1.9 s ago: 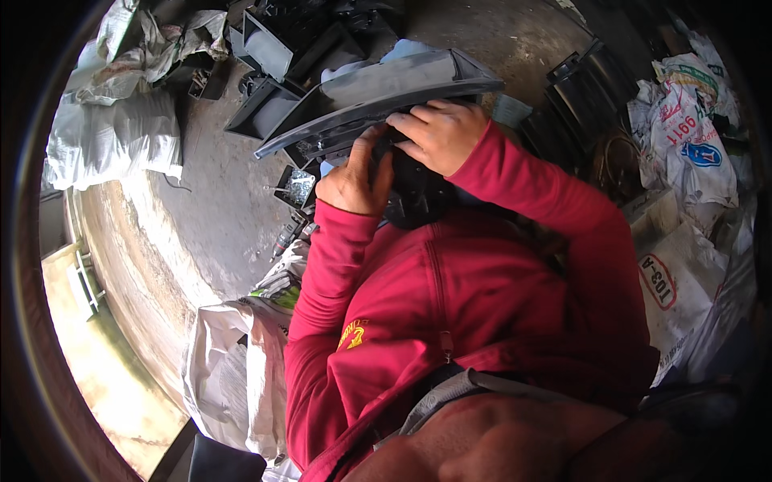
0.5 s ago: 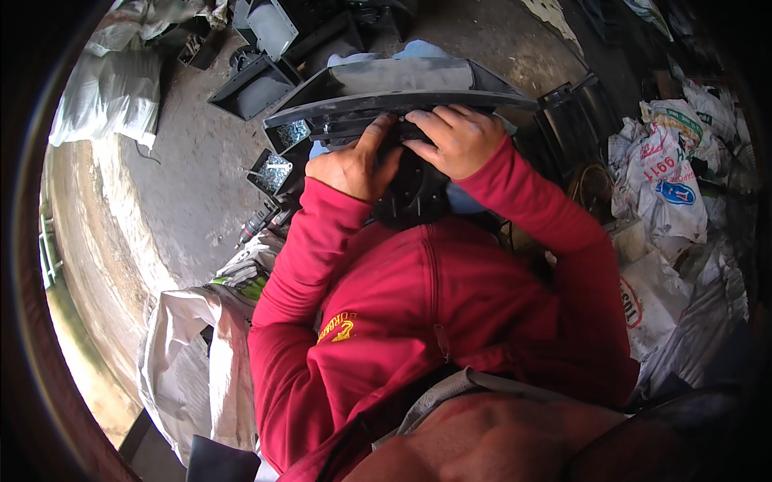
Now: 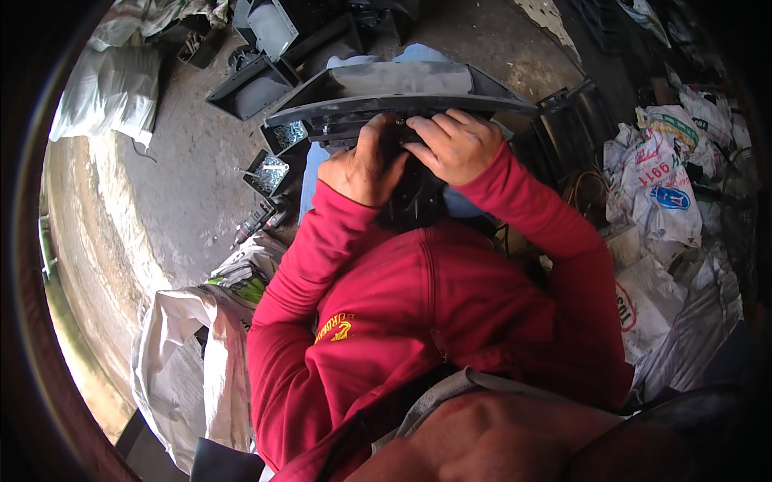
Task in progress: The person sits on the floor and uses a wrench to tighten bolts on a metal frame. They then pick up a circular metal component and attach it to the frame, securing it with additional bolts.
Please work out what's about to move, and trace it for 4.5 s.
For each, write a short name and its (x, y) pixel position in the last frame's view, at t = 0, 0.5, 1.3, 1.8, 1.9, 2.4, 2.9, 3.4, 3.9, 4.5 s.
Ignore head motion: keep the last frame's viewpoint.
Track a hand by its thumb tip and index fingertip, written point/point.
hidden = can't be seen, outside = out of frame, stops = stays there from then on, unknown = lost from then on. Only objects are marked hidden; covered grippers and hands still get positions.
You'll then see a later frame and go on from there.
silver combination wrench: (257, 177) (257, 177) (257, 177) (257, 177) (257, 177) (257, 177) (257, 177) (257, 177) (268, 151) (336, 178)
left hand: (404, 157)/(392, 118) (395, 158)/(387, 118) (405, 161)/(398, 118) (405, 166)/(388, 121) (406, 167)/(390, 117) (400, 161)/(385, 116) (400, 160)/(381, 123) (256, 159)/(255, 160) (262, 150)/(267, 158) (315, 151)/(311, 148)
right hand: (412, 147)/(416, 124) (412, 145)/(419, 124) (413, 144)/(418, 121) (414, 144)/(421, 121) (414, 143)/(420, 119) (412, 143)/(418, 119) (411, 142)/(413, 117) (428, 142)/(417, 117) (424, 143)/(428, 120) (405, 143)/(412, 126)

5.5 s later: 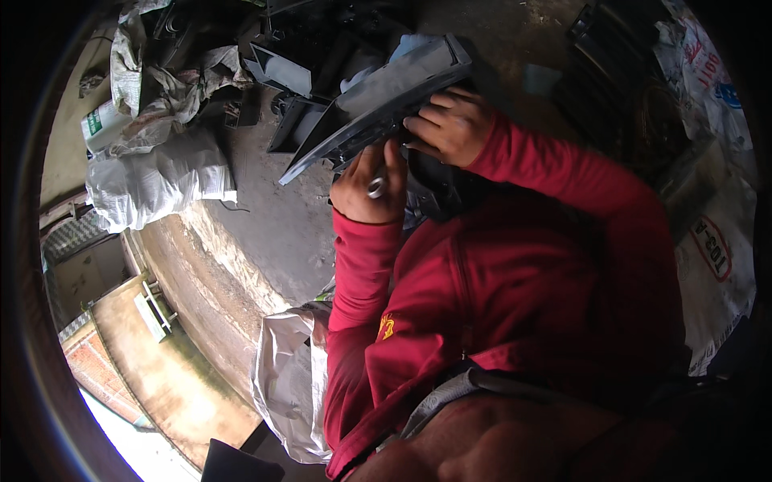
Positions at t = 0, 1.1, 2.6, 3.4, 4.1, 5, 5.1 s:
silver combination wrench: (381, 176) (343, 200) (394, 186) (379, 193) (358, 194) (371, 198) (372, 196)
left hand: (394, 149)/(389, 142) (341, 170)/(358, 157) (398, 154)/(389, 144) (390, 153)/(380, 145) (377, 154)/(373, 148) (383, 167)/(389, 143) (383, 166)/(391, 143)

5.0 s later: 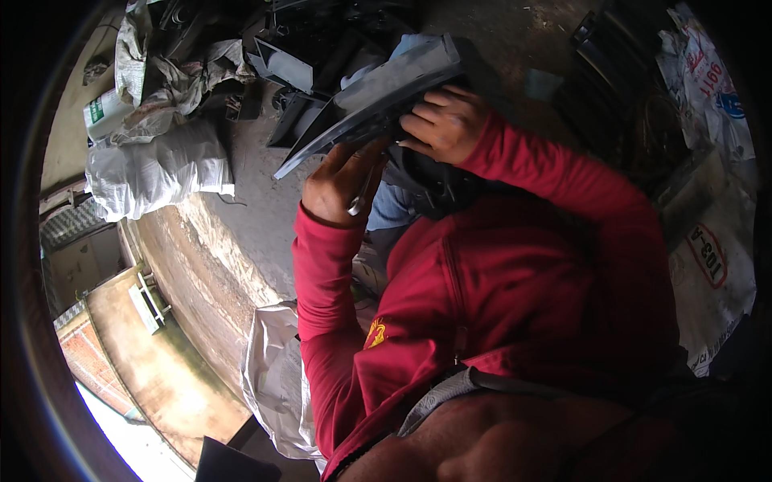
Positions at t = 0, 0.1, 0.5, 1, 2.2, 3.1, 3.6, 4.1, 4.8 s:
silver combination wrench: (364, 187) (363, 186) (357, 175) (402, 169) (344, 177) (382, 181) (340, 179) (394, 188) (338, 172)
left hand: (380, 162)/(386, 138) (380, 161)/(388, 138) (379, 154)/(382, 133) (401, 150)/(396, 132) (372, 148)/(375, 136) (394, 147)/(388, 130) (366, 155)/(371, 142) (395, 152)/(388, 136) (357, 146)/(369, 138)

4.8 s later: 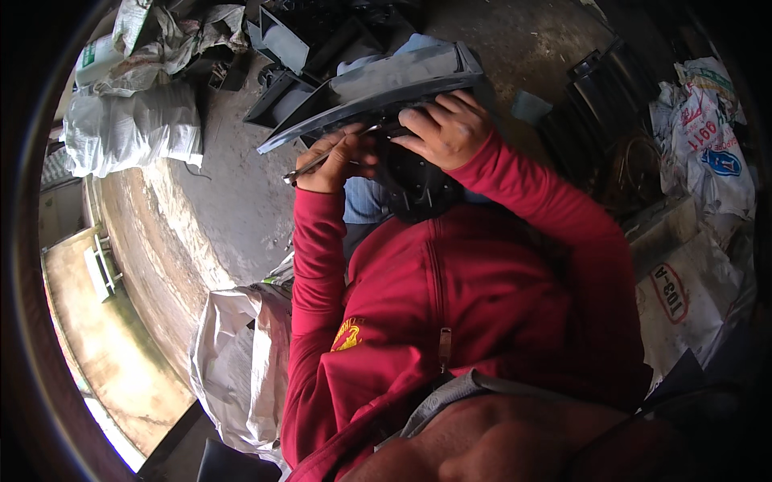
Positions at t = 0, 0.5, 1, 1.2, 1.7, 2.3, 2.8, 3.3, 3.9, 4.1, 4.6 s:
silver combination wrench: (321, 159) (383, 171) (310, 178) (333, 169) (360, 181) (366, 178) (329, 169) (309, 185) (344, 173) (330, 155) (392, 169)
left hand: (346, 136)/(358, 130) (391, 141)/(388, 126) (344, 149)/(339, 143) (361, 146)/(351, 141) (377, 161)/(376, 146) (373, 150)/(370, 144) (311, 172)/(315, 173) (337, 154)/(335, 149) (366, 142)/(362, 133) (305, 154)/(327, 147) (394, 150)/(387, 136)
right hand: (402, 138)/(407, 118) (402, 137)/(416, 128) (400, 140)/(418, 131) (400, 140)/(416, 130) (399, 141)/(412, 132) (397, 144)/(404, 126) (402, 142)/(414, 133) stops

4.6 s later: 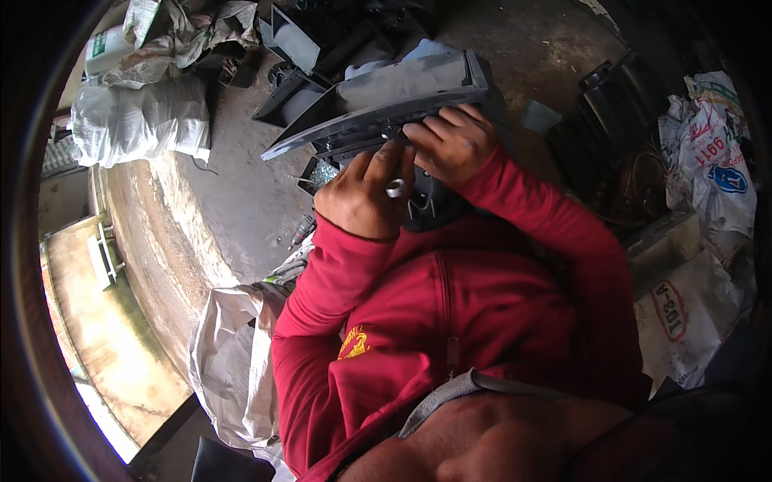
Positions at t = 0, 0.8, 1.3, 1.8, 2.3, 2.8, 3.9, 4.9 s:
silver combination wrench: (397, 176) (386, 180) (310, 166) (412, 163) (307, 188) (364, 173) (403, 162) (348, 161)
left hand: (400, 156)/(394, 142) (395, 158)/(393, 145) (294, 167)/(315, 158) (410, 151)/(403, 140) (316, 165)/(331, 154) (391, 151)/(382, 138) (401, 147)/(392, 138) (373, 139)/(370, 140)

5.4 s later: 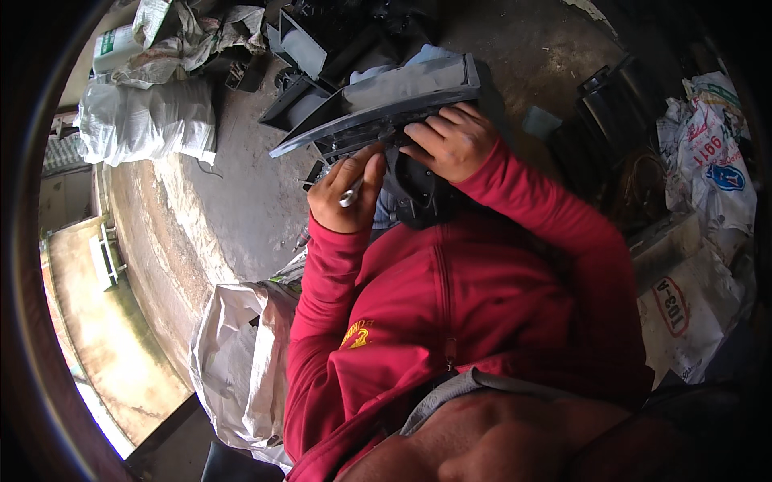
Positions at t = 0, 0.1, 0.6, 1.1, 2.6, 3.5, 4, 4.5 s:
silver combination wrench: (356, 187) (376, 184) (400, 172) (319, 180) (362, 186) (337, 170) (396, 164) (333, 167)
left hand: (375, 159)/(374, 146) (392, 156)/(386, 143) (408, 150)/(399, 143) (323, 163)/(340, 151) (385, 162)/(384, 147) (348, 154)/(359, 145) (403, 141)/(394, 138) (335, 154)/(353, 145)
right hand: (409, 147)/(418, 137) (409, 148)/(418, 138) (434, 147)/(440, 124) (430, 148)/(431, 127) (413, 149)/(420, 134) stops

